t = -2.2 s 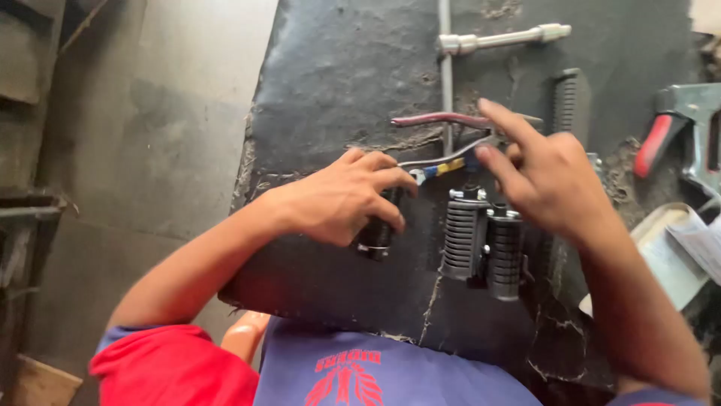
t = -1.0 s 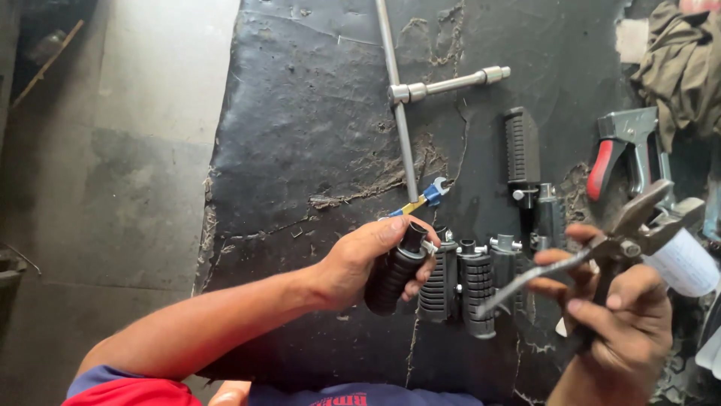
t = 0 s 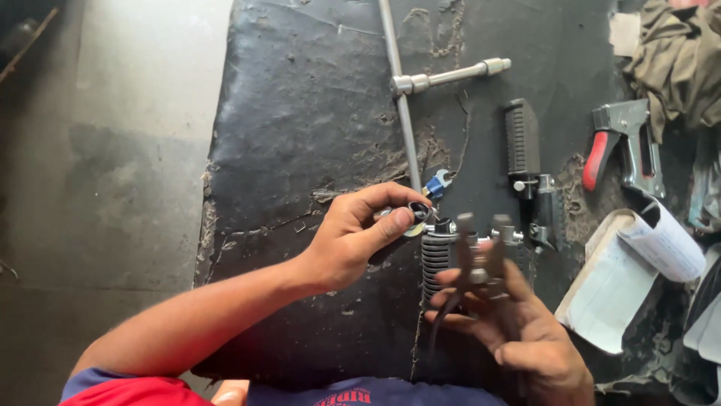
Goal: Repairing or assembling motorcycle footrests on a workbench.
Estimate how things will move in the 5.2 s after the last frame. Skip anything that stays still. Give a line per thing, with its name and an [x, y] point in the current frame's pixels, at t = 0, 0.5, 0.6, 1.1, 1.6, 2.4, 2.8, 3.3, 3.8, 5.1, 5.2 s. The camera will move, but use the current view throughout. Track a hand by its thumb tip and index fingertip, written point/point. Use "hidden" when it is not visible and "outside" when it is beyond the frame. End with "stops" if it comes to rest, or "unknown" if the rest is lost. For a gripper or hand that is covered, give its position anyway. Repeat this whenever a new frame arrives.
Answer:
pliers with dark red handle: [482, 288] [458, 294] [457, 292] [466, 282] [465, 279] [463, 280] [463, 280] [472, 284] [467, 286] stops
round black ribbed footrest: [400, 228] [404, 232] [405, 232] [404, 239] [401, 248] [401, 245] [399, 247] [404, 248] stops
left hand: [408, 219]/[427, 209] [415, 227]/[431, 215] [416, 229]/[431, 217] [399, 193]/[419, 194] [401, 208]/[416, 207] [417, 226]/[422, 217] [415, 223]/[421, 220] [419, 231]/[425, 225] [421, 235]/[425, 226] stops
right hand: [503, 356]/[479, 246] [498, 361]/[450, 255] [500, 356]/[444, 253] [477, 326]/[460, 249] [480, 328]/[451, 240] [489, 329]/[448, 245] [491, 330]/[451, 251] [496, 331]/[460, 252] [493, 330]/[452, 251] [490, 340]/[449, 260] [489, 335]/[452, 254]

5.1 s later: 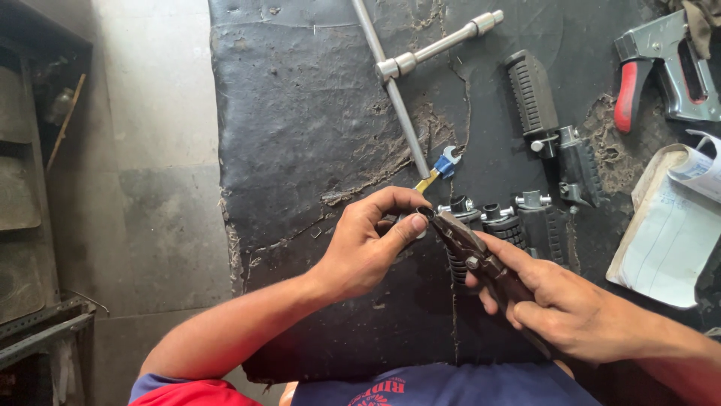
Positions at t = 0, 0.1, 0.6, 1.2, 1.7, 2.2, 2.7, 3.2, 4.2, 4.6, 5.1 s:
pliers with dark red handle: [484, 266] [485, 266] [478, 270] [483, 273] [483, 273] [409, 293] [416, 313] stops
round black ribbed footrest: [408, 231] [407, 231] [405, 229] [400, 231] [399, 230] [366, 225] [372, 245] [367, 243] [269, 189] [275, 178] [262, 192]
silver clevis pin: hidden hidden hidden hidden hidden [402, 193] [408, 212] [403, 210] [307, 159] [302, 153] [296, 145]
large steel washer: hidden hidden hidden hidden hidden [379, 206] [385, 220] [380, 219] [278, 175] [273, 171] [266, 165]
small steel washer: hidden hidden hidden hidden hidden hidden hidden [403, 210] [349, 189] [332, 182] [332, 182]
thin cotter pin: hidden hidden hidden hidden hidden hidden [410, 223] [375, 206] [316, 178] stops
left hand: [423, 222]/[428, 208] [422, 222]/[428, 208] [419, 218]/[425, 206] [417, 217]/[420, 214] [418, 219]/[421, 215] [373, 172]/[402, 181] [381, 181]/[408, 197] [376, 181]/[401, 195] [281, 139]/[301, 148] [297, 152]/[299, 156] [264, 132]/[288, 136]
right hand: [521, 315]/[464, 236] [519, 309]/[465, 231] [514, 319]/[467, 238] [521, 321]/[463, 242] [521, 319]/[459, 236] [448, 341]/[410, 279] [422, 237]/[416, 215] [407, 222]/[406, 213] [342, 182]/[338, 164] [347, 177]/[339, 157] [342, 179]/[340, 169]

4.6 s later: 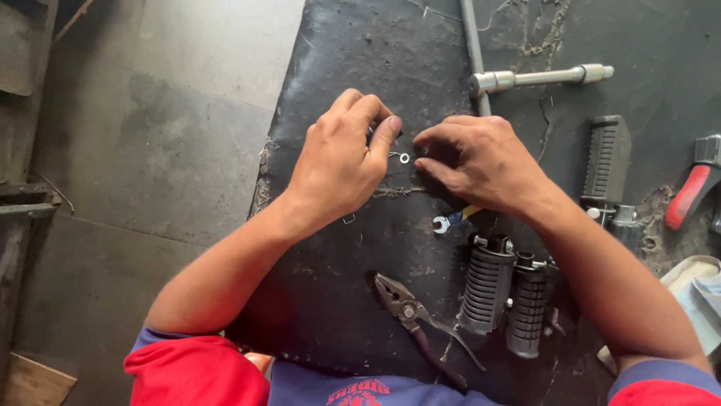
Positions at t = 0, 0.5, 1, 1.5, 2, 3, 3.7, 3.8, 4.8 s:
round black ribbed footrest: [372, 141] [359, 152] [376, 158] [386, 173] [353, 220] [381, 255] stops
silver clevis pin: [398, 124] [396, 113] [412, 140] [380, 118] [391, 125] [410, 138] [416, 141] [415, 136] [405, 138]
large steel washer: [377, 133] [376, 125] [393, 149] [398, 164] [377, 200] [405, 238] stops
left hand: [394, 121]/[387, 124] [373, 84]/[390, 99] [402, 108]/[409, 117] [413, 115]/[398, 140] [385, 114]/[358, 146] [395, 158]/[400, 145] [405, 161]/[416, 127] [404, 157]/[414, 130] [391, 141]/[400, 129]
right hand: [420, 165]/[418, 141] [414, 165]/[414, 153] [422, 148]/[416, 137] [418, 153]/[414, 117] [396, 202]/[391, 186] [430, 128]/[422, 119] [425, 148]/[409, 132] [426, 146]/[410, 125] [443, 172]/[420, 172]

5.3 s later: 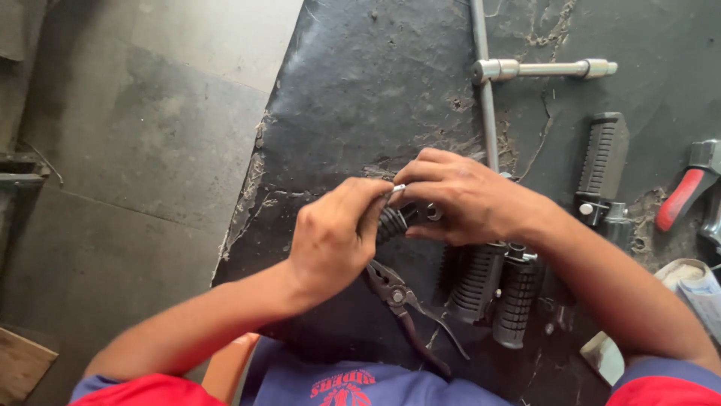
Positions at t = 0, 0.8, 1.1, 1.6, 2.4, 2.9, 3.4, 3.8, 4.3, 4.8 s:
round black ribbed footrest: [385, 228] [360, 220] stops
silver clevis pin: [397, 189] [388, 175] [365, 137] [405, 114] [417, 122] [406, 116] [404, 120] [396, 119] [395, 120] [423, 145]
large steel washer: [402, 218] [411, 172] [385, 141] stops
thin cotter pin: hidden hidden hidden [426, 110] [430, 117] [423, 129] [422, 140] [418, 136] [428, 135] [439, 135]
left hand: [383, 200]/[387, 185] [375, 184]/[379, 172] [354, 149]/[357, 134] [387, 121]/[398, 111] [400, 132]/[407, 120] [403, 129]/[415, 95] [415, 150]/[419, 136] [413, 145]/[410, 137] [408, 147]/[407, 136] [411, 172]/[420, 166]
right hand: [410, 235]/[394, 203] [411, 190]/[411, 154] [388, 160]/[395, 120] [442, 116]/[439, 93] [436, 126]/[434, 112] [433, 133]/[434, 110] [432, 142]/[451, 122] [426, 143]/[456, 136] [415, 142]/[418, 132] [445, 142]/[450, 134]

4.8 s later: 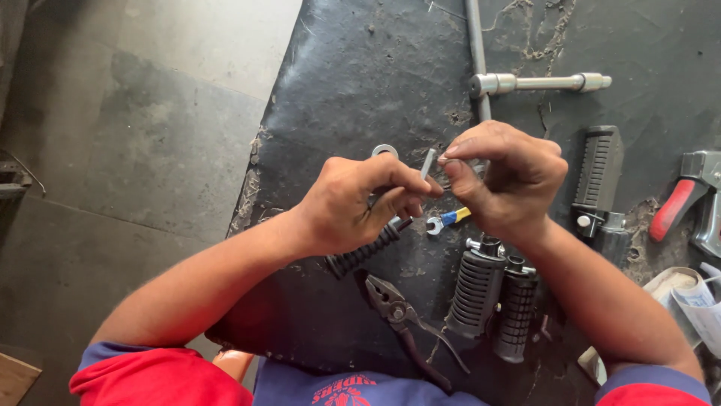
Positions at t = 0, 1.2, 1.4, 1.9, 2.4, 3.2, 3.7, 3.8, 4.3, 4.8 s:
silver clevis pin: [427, 165] [422, 171] [429, 179] [435, 190] [431, 185] [392, 153] [392, 145] stops
thin cotter pin: [444, 158] [427, 162] [428, 167] [435, 178] [432, 174] [406, 147] [391, 131] stops
flat black ribbed footrest: [477, 290] [477, 290] [477, 290] [477, 290] [477, 290] [477, 290] [477, 290] [479, 280] [535, 244] [579, 230]
black segmented rubber footrest: [515, 310] [515, 310] [515, 310] [515, 310] [515, 310] [515, 310] [515, 310] [514, 282] [577, 262] [611, 257]
grey footrest with metal bracket: [554, 315] [554, 315] [554, 315] [554, 315] [554, 315] [554, 315] [554, 315] [554, 315] [624, 277] [639, 282]
short dark footrest with metal mount: [613, 238] [613, 238] [613, 238] [613, 238] [613, 238] [613, 238] [613, 238] [613, 238] [640, 245] [654, 244]
left hand: [414, 191]/[423, 185] [404, 196]/[406, 185] [403, 207]/[413, 193] [406, 219]/[408, 211] [405, 210]/[402, 204] [387, 186]/[392, 152] [382, 191]/[399, 173] [391, 200]/[404, 186] [442, 222]/[427, 200] [457, 191]/[490, 173]
right hand: [449, 162]/[454, 154] [436, 175]/[431, 161] [439, 180]/[431, 151] [442, 200]/[432, 179] [438, 189]/[436, 173] [435, 146]/[432, 121] [455, 289]/[458, 252] [437, 329]/[440, 293] [502, 280]/[514, 256] [521, 277]/[530, 249]

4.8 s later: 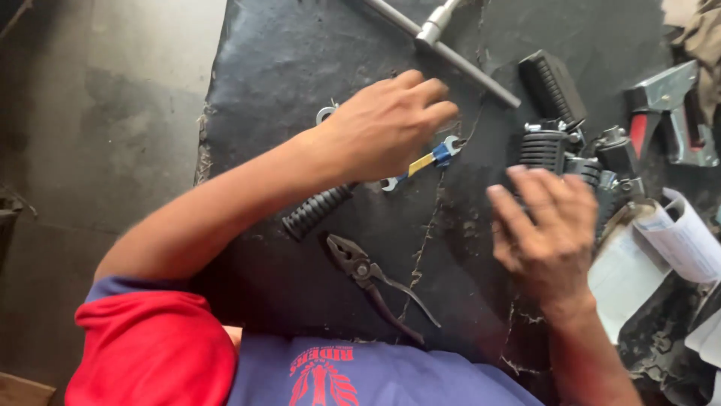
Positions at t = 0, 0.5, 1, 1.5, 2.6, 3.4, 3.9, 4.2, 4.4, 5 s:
round black ribbed footrest: [319, 209] [373, 163] [421, 154] [459, 144] [446, 175] [450, 158] [483, 138] [479, 136] [451, 139] [467, 150]
blue and yellow spanner: [421, 164] [478, 144] [484, 145] [484, 145] [484, 145] [484, 145] hidden hidden hidden hidden
T-handle socket wrench: [429, 35] [449, 12] stops
flat black ribbed footrest: [542, 156] [557, 137] stops
grey footrest with metal bracket: [608, 197] [618, 183] stops
long black grooved footrest: [552, 90] [568, 65] stops
short dark footrest with metal mount: [620, 158] [629, 129] stops
left hand: [417, 138]/[443, 114] [382, 188]/[381, 145] [405, 140]/[388, 97] [425, 174]/[390, 109] [464, 187]/[471, 165] [457, 178]/[469, 150] [458, 215]/[488, 121] [466, 196]/[468, 122] [436, 122]/[440, 108] [455, 197]/[468, 98]
right hand: [497, 215]/[499, 185] [469, 157]/[473, 139] [419, 213]/[450, 170] [471, 188]/[503, 148] [407, 190]/[409, 153] [410, 187]/[417, 150] [526, 94]/[485, 102] [515, 99]/[484, 108] [469, 162]/[455, 133] [456, 164]/[445, 167]

